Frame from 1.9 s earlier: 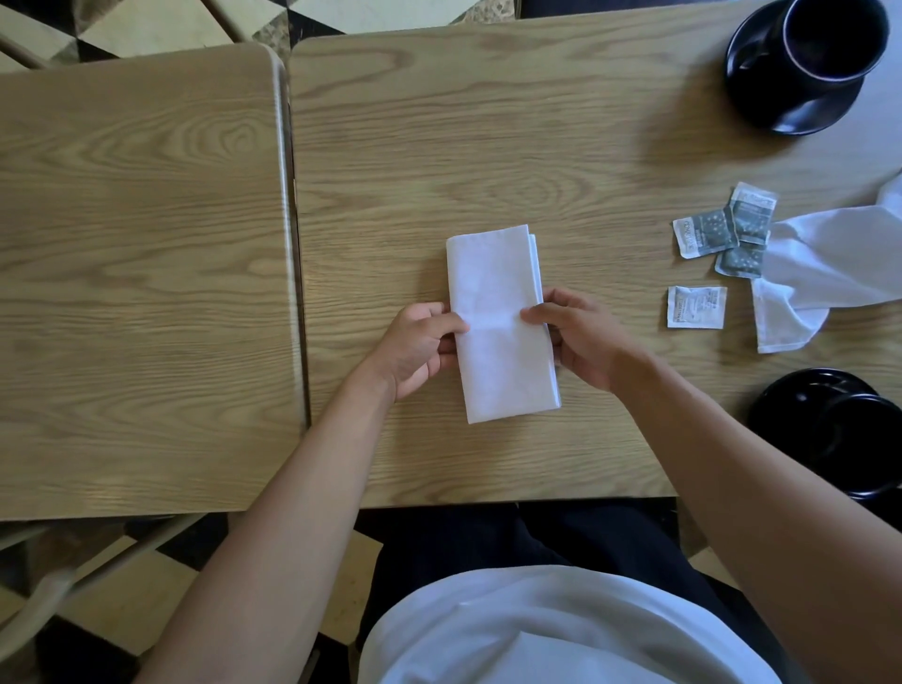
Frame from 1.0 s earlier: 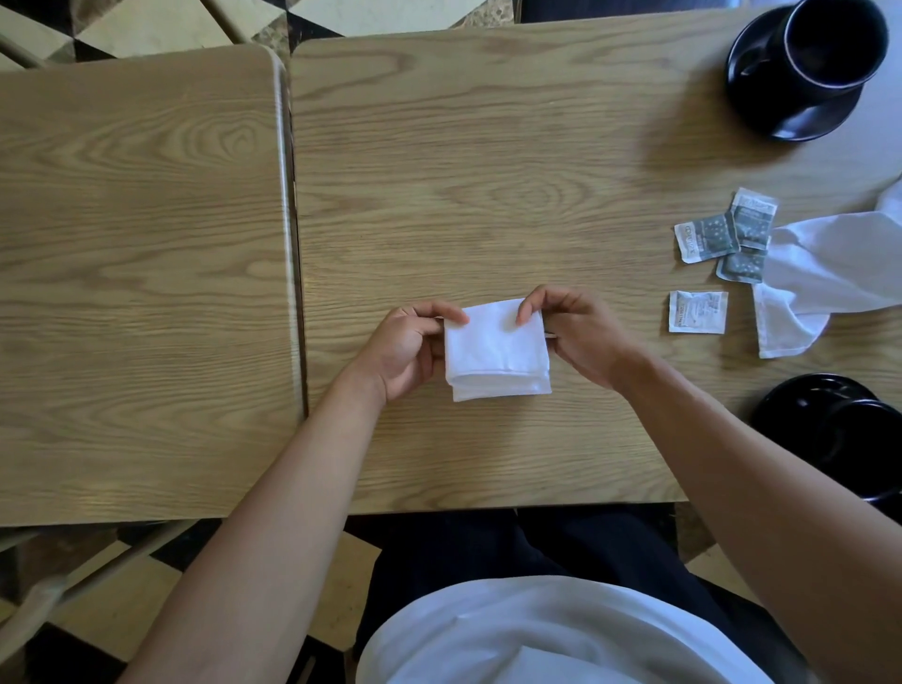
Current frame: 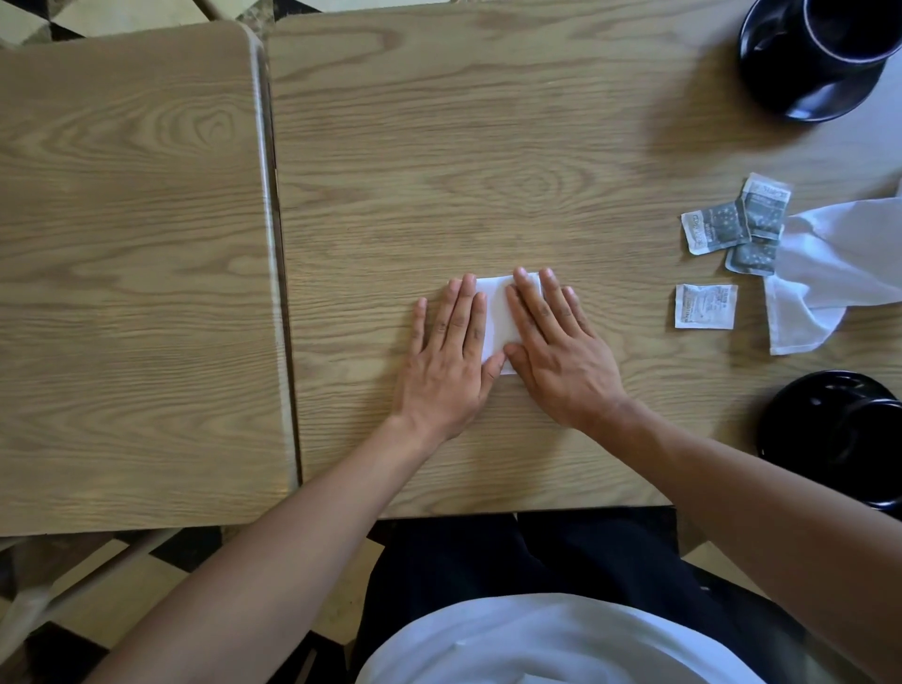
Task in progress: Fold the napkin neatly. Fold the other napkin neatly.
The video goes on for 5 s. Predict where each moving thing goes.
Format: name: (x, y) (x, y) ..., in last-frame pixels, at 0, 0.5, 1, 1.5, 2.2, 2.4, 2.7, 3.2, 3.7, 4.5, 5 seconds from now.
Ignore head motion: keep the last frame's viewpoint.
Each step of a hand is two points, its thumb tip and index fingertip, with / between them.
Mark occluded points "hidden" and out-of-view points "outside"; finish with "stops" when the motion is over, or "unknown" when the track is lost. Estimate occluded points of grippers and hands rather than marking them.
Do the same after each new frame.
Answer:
white cloth napkin: (499, 323) (504, 322) (494, 333) (496, 356) (536, 301) (580, 259) (642, 133) (643, 62) (628, 73) stops
left hand: (496, 348)/(471, 294) (477, 323)/(469, 279) (478, 310)/(471, 293) (486, 331)/(476, 315) (505, 304)/(508, 291) (549, 277)/(548, 262) (601, 176)/(598, 150) (611, 95)/(609, 53) (590, 115)/(591, 76) (721, 252)/(682, 204) outside/(886, 319)
right hand: (516, 342)/(522, 290) (546, 317)/(566, 280) (523, 347)/(535, 325) (520, 344)/(519, 326) (571, 297)/(573, 288) (613, 256)/(615, 242) (682, 178)/(668, 124) (691, 95)/(685, 57) (668, 119)/(671, 77) (756, 241)/(751, 203) outside

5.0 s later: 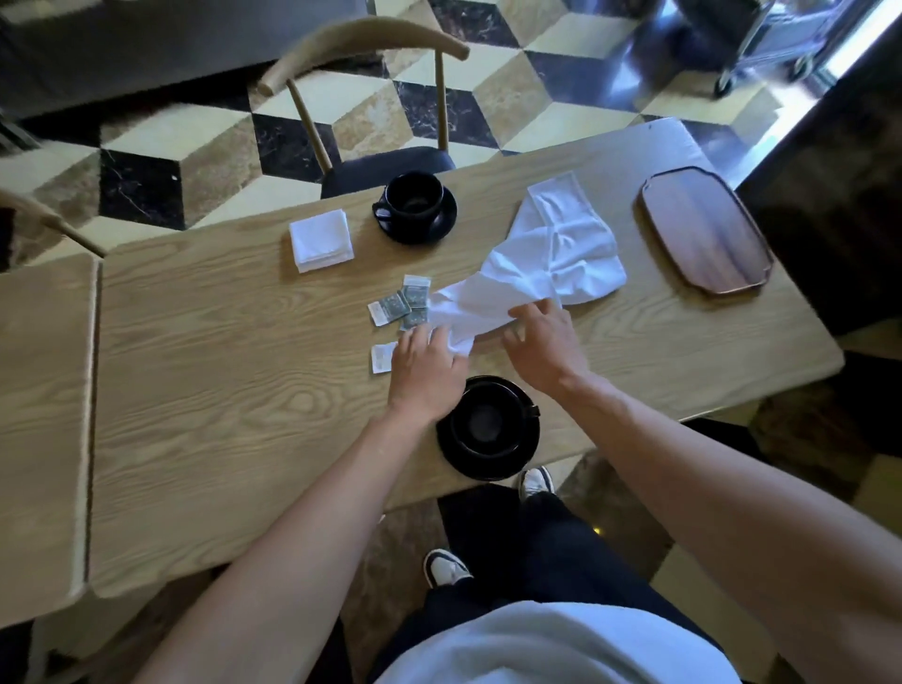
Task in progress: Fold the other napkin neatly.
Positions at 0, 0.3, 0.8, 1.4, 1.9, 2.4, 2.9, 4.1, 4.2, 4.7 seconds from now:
white cloth napkin: (536, 264) (536, 264) (545, 255) (595, 216) (672, 123) outside (673, 123) (601, 301) stops
left hand: (457, 352)/(446, 333) (518, 334)/(513, 321) (532, 312)/(518, 280) (563, 217)/(554, 227) (604, 102)/(617, 93) outside (609, 121)/(597, 156) (489, 257)/(487, 271) (489, 258)/(486, 272) (490, 265)/(482, 262)
right hand: (515, 331)/(519, 311) (565, 326)/(568, 293) (559, 290)/(545, 280) (684, 79)/(682, 60) outside outside outside (692, 195)/(690, 203) (688, 197)/(688, 205) (683, 203)/(678, 200)

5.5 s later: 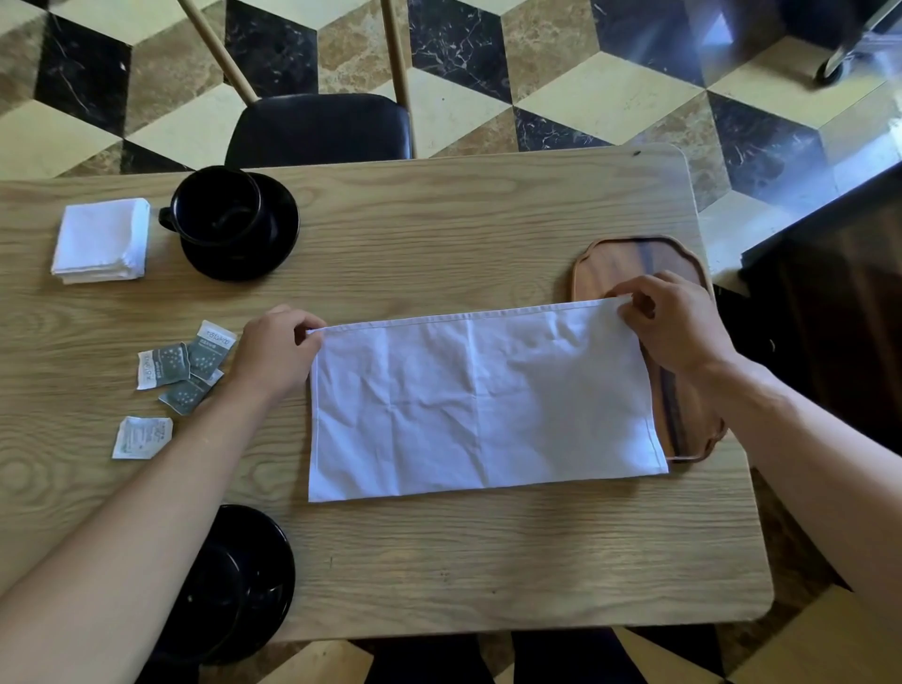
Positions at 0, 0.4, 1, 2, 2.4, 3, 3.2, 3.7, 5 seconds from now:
white cloth napkin: (481, 402) (478, 403) (484, 392) (484, 389) (486, 390) (517, 387) (488, 416) (408, 382) (394, 389)
left hand: (316, 333)/(324, 330) (312, 330)/(321, 322) (319, 316)/(320, 304) (421, 432)/(385, 368) (546, 440)/(549, 410) (605, 391)/(625, 409) (582, 323)/(588, 334) (355, 287)/(351, 293) (386, 388)/(370, 329)
right hand: (628, 308)/(617, 293) (621, 311)/(625, 301) (644, 308)/(635, 292) (574, 403)/(597, 348) (668, 453)/(687, 463) (641, 450)/(641, 446) (589, 448)/(589, 441) (359, 446)/(356, 433) (417, 407)/(450, 359)

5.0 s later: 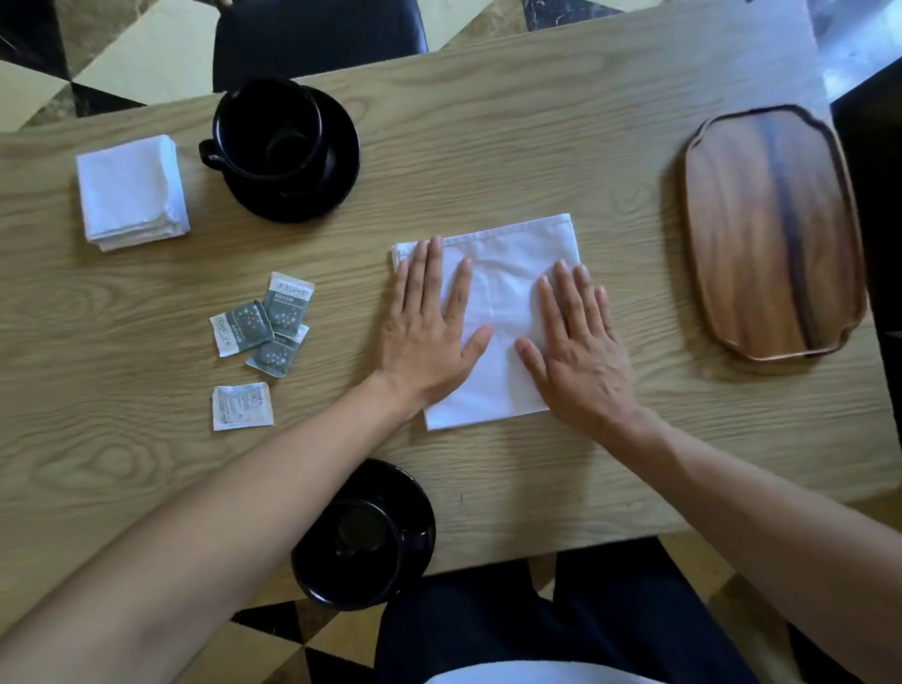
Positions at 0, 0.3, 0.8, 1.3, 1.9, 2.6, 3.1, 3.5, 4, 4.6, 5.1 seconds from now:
white cloth napkin: (496, 322) (499, 319) (498, 322) (494, 321) (497, 323) (535, 316) (571, 302) (537, 297) (540, 273) (527, 336) (523, 354)
left hand: (487, 322)/(459, 259) (493, 328)/(452, 258) (492, 346)/(453, 276) (480, 347)/(427, 285) (420, 347)/(415, 355) (429, 290)/(446, 331) (478, 311)/(494, 302) (433, 301)/(401, 253) (420, 293)/(420, 264) (432, 313)/(424, 318) (439, 340)/(408, 331)
right hand: (526, 338)/(552, 282) (536, 334)/(572, 272) (537, 288)/(567, 221) (517, 337)/(535, 271) (574, 311)/(588, 311) (585, 293)/(538, 276) (659, 267)/(612, 245) (633, 268)/(649, 246) (637, 281)/(642, 246) (616, 278)/(612, 298) (602, 324)/(618, 299)

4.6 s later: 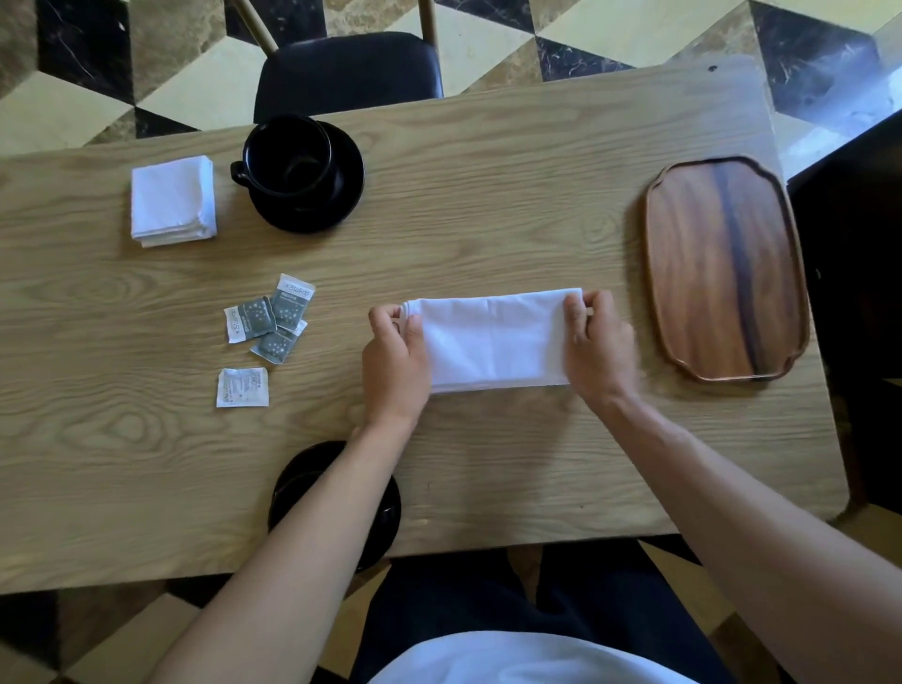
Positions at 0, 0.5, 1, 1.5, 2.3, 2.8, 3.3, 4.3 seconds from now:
white cloth napkin: (495, 341) (494, 359) (488, 356) (496, 358) (530, 377) (565, 341) (551, 339) (532, 369)
left hand: (411, 316)/(405, 319) (420, 342)/(394, 332) (487, 362)/(467, 311) (479, 357)/(453, 309) (518, 308)/(537, 309) (511, 285)/(520, 328) (522, 342)/(525, 342) (501, 349)/(519, 338)
right hand: (576, 296)/(573, 313) (566, 337)/(584, 316) (505, 355)/(517, 307) (531, 349)/(531, 308) (545, 365)/(556, 360) (577, 329)/(570, 314) (574, 338)/(558, 311) (584, 351)/(573, 342)

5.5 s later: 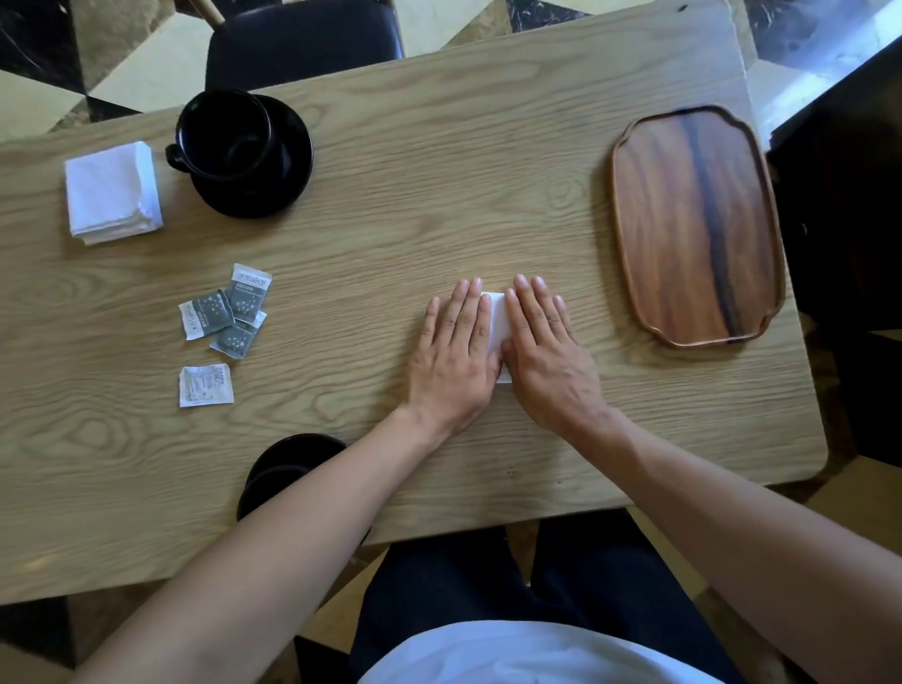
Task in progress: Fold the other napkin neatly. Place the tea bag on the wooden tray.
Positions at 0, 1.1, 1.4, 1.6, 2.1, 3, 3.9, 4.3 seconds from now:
white cloth napkin: (499, 336) (499, 354) (491, 384) (479, 415) (467, 442) (470, 448) (441, 486) (441, 486)
left hand: (495, 346)/(477, 299) (473, 341)/(468, 316) (455, 387)/(439, 343) (446, 453)/(435, 374) (437, 490)/(432, 415) (452, 483)/(420, 423) (139, 411)/(106, 381) (198, 398)/(199, 364)
right hand: (510, 342)/(521, 295) (533, 342)/(535, 324) (528, 379)/(524, 331) (515, 430)/(510, 368) (494, 475)/(487, 424) (497, 469)/(491, 408) (248, 380)/(260, 321) (209, 335)/(204, 292)

